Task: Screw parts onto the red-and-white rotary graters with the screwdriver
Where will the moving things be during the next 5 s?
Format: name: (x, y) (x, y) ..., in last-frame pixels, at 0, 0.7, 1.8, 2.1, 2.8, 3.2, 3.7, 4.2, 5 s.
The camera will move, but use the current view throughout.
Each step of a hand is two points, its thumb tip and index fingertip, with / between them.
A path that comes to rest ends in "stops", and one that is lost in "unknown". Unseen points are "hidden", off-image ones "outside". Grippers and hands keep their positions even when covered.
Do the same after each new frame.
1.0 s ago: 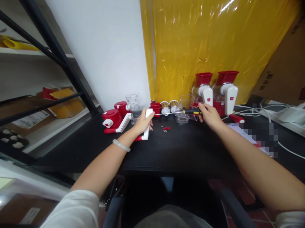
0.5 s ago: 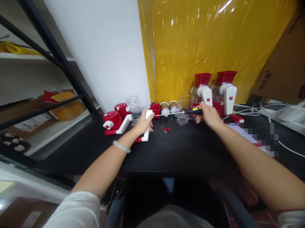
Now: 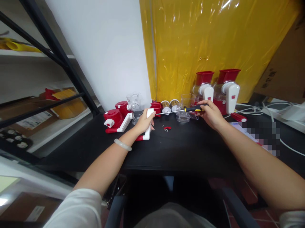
right hand: (197, 103)/(198, 104) (197, 101)/(200, 104) (201, 101)/(201, 103) (198, 100)/(199, 105) (201, 100)/(199, 105) (195, 104)/(199, 104) (197, 101)/(199, 108) (200, 101)/(202, 103) (203, 97)/(200, 107)

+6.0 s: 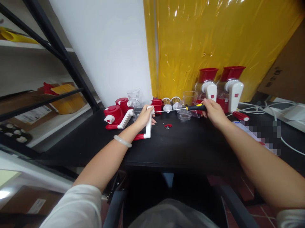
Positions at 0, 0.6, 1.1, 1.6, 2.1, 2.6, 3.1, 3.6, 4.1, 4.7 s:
right hand: (201, 98)/(201, 106) (200, 98)/(200, 107) (202, 98)/(199, 105) (199, 103)/(199, 103) (199, 100)/(200, 106) (202, 103)/(203, 103) (206, 96)/(200, 106) (199, 104)/(200, 104) (204, 99)/(202, 103) (199, 103)/(200, 104)

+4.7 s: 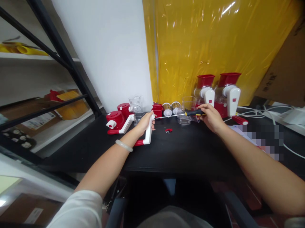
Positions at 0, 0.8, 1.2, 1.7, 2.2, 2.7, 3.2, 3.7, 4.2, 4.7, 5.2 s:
black and yellow screwdriver: (185, 114) (186, 113) (188, 110) (188, 104) (189, 107) (190, 109) stops
white crank handle with red grip: (148, 130) (149, 130) (150, 126) stops
left hand: (156, 108)/(155, 117) (154, 110)/(155, 117) (156, 107)/(157, 111) (162, 102)/(156, 106) (161, 105)/(155, 109) (165, 107)/(158, 110) stops
right hand: (198, 107)/(200, 108) (206, 101)/(200, 110) (202, 103)/(204, 104) (202, 93)/(205, 99) unknown

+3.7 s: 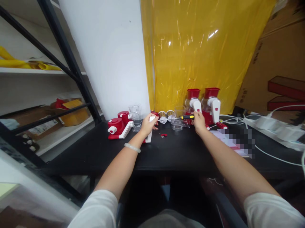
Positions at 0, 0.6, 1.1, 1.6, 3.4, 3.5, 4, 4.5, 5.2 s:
left hand: (162, 115)/(156, 118) (161, 116)/(156, 118) (161, 116)/(155, 118) (161, 116)/(156, 118) (161, 116)/(155, 118) (161, 116)/(155, 118) (155, 113)/(152, 116) (154, 114)/(153, 117) (153, 116)/(154, 120)

